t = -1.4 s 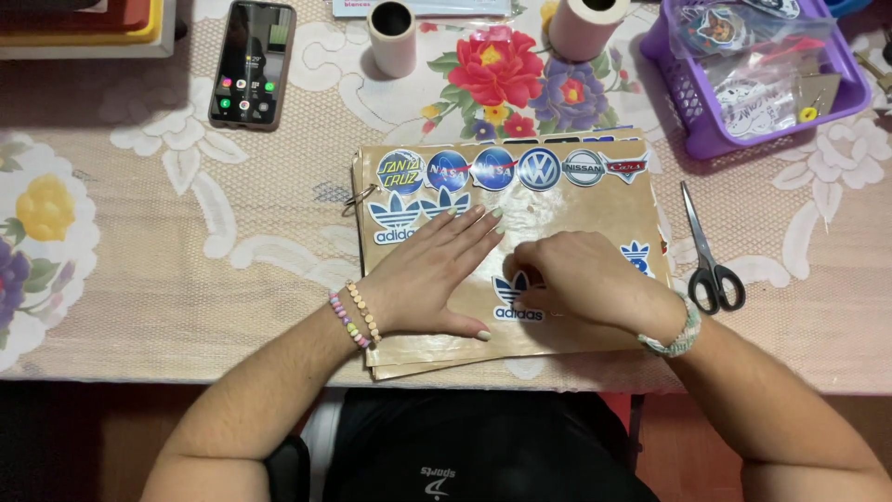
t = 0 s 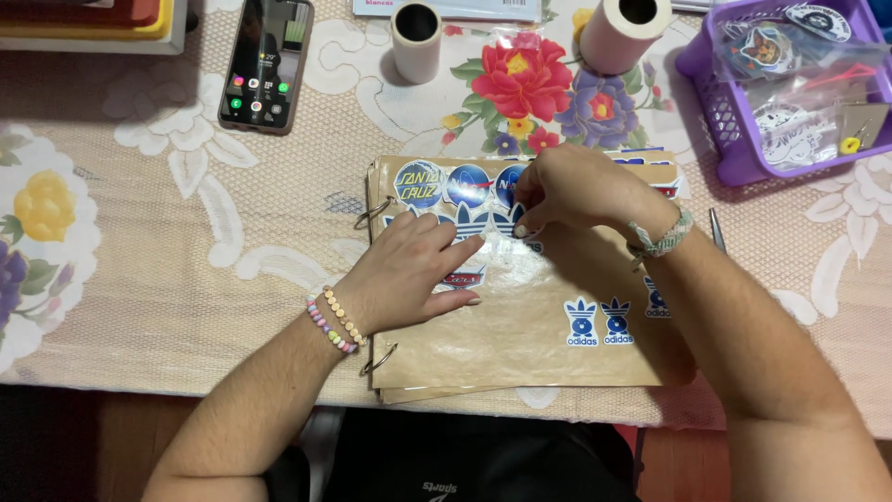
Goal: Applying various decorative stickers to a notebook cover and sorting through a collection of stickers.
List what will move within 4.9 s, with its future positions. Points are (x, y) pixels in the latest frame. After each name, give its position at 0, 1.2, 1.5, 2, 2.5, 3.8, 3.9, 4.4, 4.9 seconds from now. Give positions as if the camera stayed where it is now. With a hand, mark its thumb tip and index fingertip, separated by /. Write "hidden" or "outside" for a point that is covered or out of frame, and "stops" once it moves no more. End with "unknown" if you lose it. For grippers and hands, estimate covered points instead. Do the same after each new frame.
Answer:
red Cars logo sticker: (461, 279) (461, 279) (461, 279) (456, 276) (455, 289) (648, 219) stops
left hand: (477, 300)/(479, 242) (515, 316)/(531, 232) (494, 286)/(537, 136) (453, 331)/(466, 203) (455, 336)/(468, 201) (456, 335)/(474, 213) (454, 335)/(475, 212) (457, 343)/(474, 212) (458, 343)/(475, 214)
right hand: (523, 230)/(530, 219) (617, 299)/(617, 268) (546, 312)/(550, 284) (468, 296)/(469, 251) (477, 287)/(479, 279) (662, 213)/(654, 217) (661, 211)/(656, 214) (663, 221)/(683, 214) (662, 246)/(651, 225)

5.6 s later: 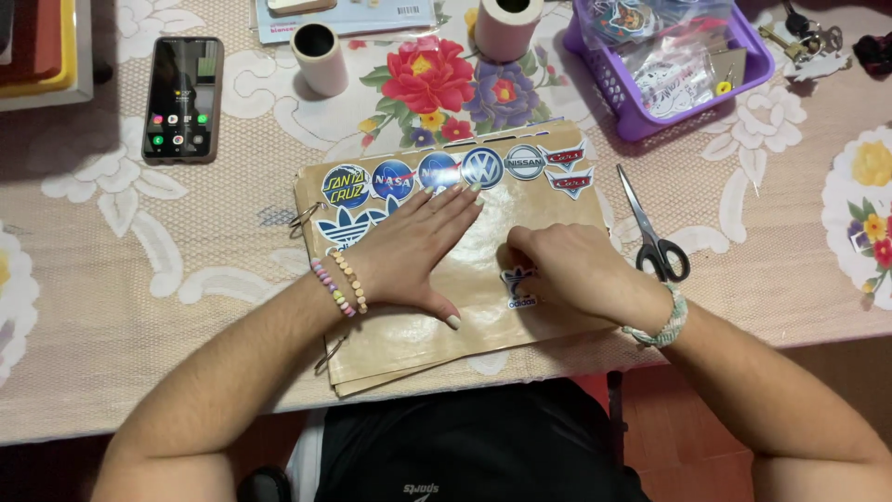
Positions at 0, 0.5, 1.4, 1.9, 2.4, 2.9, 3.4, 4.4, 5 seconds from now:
small blue Adidas sticker: (520, 286) (515, 266) (479, 206) stops
small blue Adidas sticker: (545, 271) (545, 271) (545, 271) (545, 271) (548, 274) (550, 279) (508, 197) stops
left hand: (462, 332)/(478, 207) (457, 325)/(468, 203) (446, 275)/(450, 214) (460, 287)/(467, 213) (475, 289)/(486, 204) (473, 284)/(483, 209) stops
right hand: (530, 289)/(516, 251) (525, 261)/(524, 251) (486, 202)/(480, 176) (535, 204)/(536, 185) (560, 277)/(553, 253) (567, 278)/(562, 271) (513, 191)/(516, 184) (575, 222)/(574, 215) (590, 253)/(584, 219)

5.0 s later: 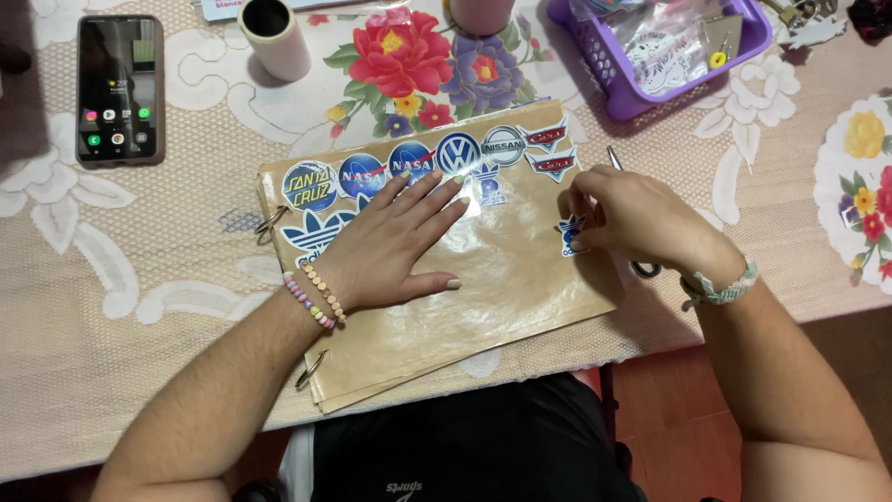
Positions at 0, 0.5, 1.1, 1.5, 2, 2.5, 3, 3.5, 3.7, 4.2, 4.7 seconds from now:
small blue Adidas sticker: (571, 236) (571, 239) (517, 180) stops
brown ring-bound sticker album: (440, 251) (440, 251) (440, 251) (440, 251) (440, 251) (440, 251) (454, 253) (458, 271) (457, 264) (454, 254) (469, 258)
left hand: (460, 285)/(469, 202) (458, 284)/(466, 203) (460, 286)/(465, 204) (458, 286)/(466, 205) (459, 283)/(460, 197) (422, 248)/(386, 165) (510, 362)/(507, 298) (327, 279)/(282, 256) (82, 379)/(126, 438) outside/(2, 487) (88, 425)/(64, 417)
right hand: (582, 246)/(574, 210) (578, 229)/(583, 229) (524, 163)/(521, 160) (521, 176)/(527, 144) (516, 205)/(520, 201) (514, 212)/(515, 199) (638, 317)/(599, 296) unknown

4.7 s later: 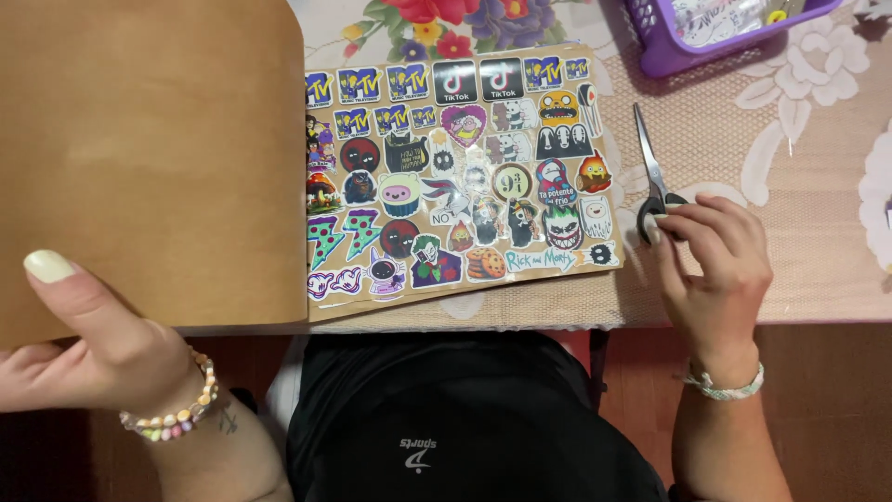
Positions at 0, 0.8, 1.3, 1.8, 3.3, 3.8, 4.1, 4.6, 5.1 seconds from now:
clear bag of colorful stickers: outside outside outside outside outside (411, 105) (400, 106) (417, 123) (423, 133)
empty clear plastic bag: hidden hidden hidden outside outside (505, 104) (619, 75) outside outside
left hand: (43, 258)/(27, 252) (322, 281)/(308, 276) (290, 283)/(292, 275) (319, 235)/(314, 207) outside/(456, 48) (427, 86)/(419, 50) (409, 99)/(407, 66) (413, 97)/(412, 82) (379, 138)/(376, 116)
right hand: (652, 227)/(660, 221) (671, 203)/(678, 174) outside outside outside (545, 126)/(524, 121) (674, 24)/outside outside (536, 136)/(534, 108)

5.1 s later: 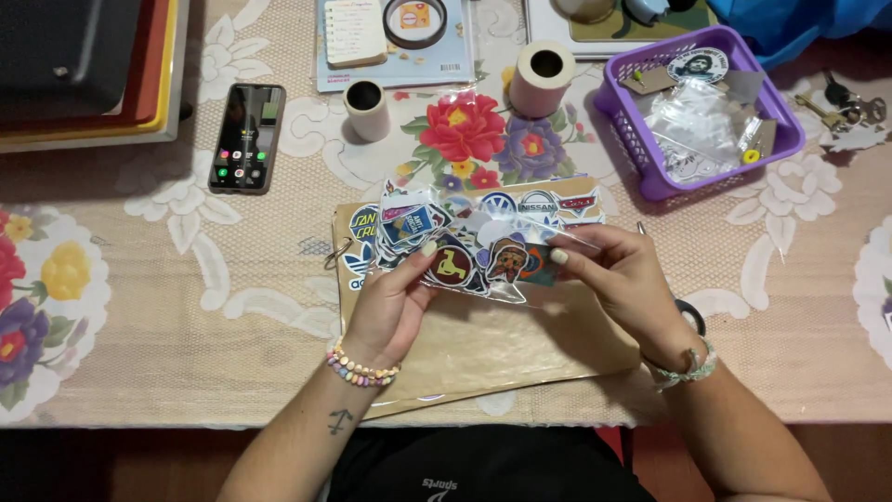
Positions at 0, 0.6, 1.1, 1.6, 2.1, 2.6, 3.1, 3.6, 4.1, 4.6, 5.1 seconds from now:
clear bag of colorful stickers: (463, 251) (511, 302) (513, 327) (461, 276) (479, 267) (482, 278) (479, 277) (474, 272) (484, 275) (480, 251) (480, 282)
left hand: (427, 255)/(424, 235) (472, 340)/(484, 308) (468, 375)/(553, 354) (455, 309)/(493, 276) (485, 306)/(465, 231) (446, 308)/(451, 237) (438, 303)/(458, 232) (444, 293)/(449, 225) (455, 314)/(438, 231) (434, 271)/(426, 238) (449, 312)/(453, 258)
right hand: (556, 256)/(554, 233) (559, 213)/(566, 199) (537, 246)/(524, 224) (811, 153)/(807, 118) (620, 231)/(597, 217) (569, 273)/(552, 244) (514, 280)/(503, 265) (480, 266)/(481, 261) (510, 262)/(509, 252) (527, 242)/(533, 185) (525, 251)/(525, 212)

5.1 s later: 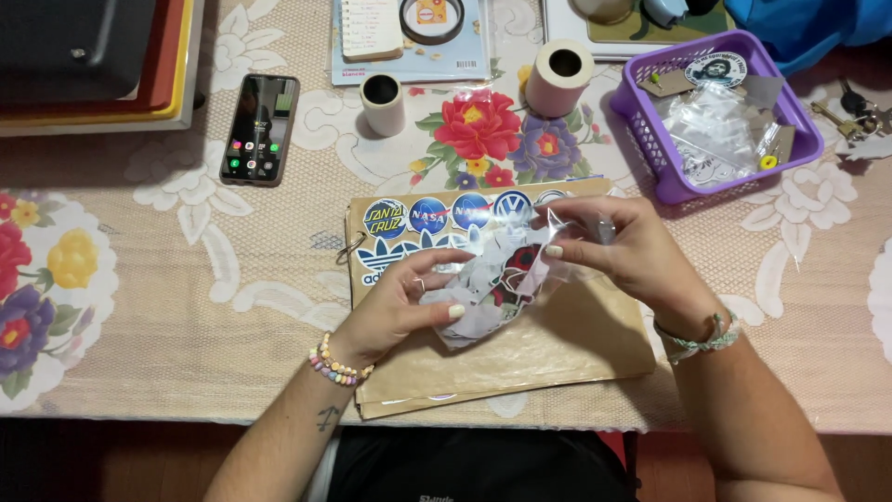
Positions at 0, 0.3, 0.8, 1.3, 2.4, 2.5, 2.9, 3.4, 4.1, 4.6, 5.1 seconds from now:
brown ring-bound sticker album: (498, 294) (498, 294) (498, 294) (498, 294) (498, 294) (498, 294) (498, 294) (506, 294) (510, 279) (502, 217) (501, 215)
clear bag of colorful stickers: (495, 283) (494, 277) (489, 267) (485, 279) (465, 281) (444, 268) (318, 291) (359, 283) (357, 258) (373, 186) (452, 217)
left hand: (464, 313)/(468, 259) (458, 304)/(465, 255) (445, 299)/(455, 245) (471, 310)/(479, 263) (462, 287)/(468, 284) (433, 276)/(443, 268) (305, 298)/(310, 279) (345, 286)/(352, 271) (343, 258)/(350, 247) (366, 177)/(362, 175) (437, 228)/(436, 205)
right hand: (543, 253)/(544, 213) (540, 273)/(537, 241) (524, 256)/(524, 239) (503, 264)/(505, 252) (559, 209)/(534, 200) (599, 208)/(578, 190) (638, 298)/(660, 251) (638, 277)/(625, 268) (636, 264)/(640, 267) (624, 220)/(636, 196) (467, 295)/(475, 217)

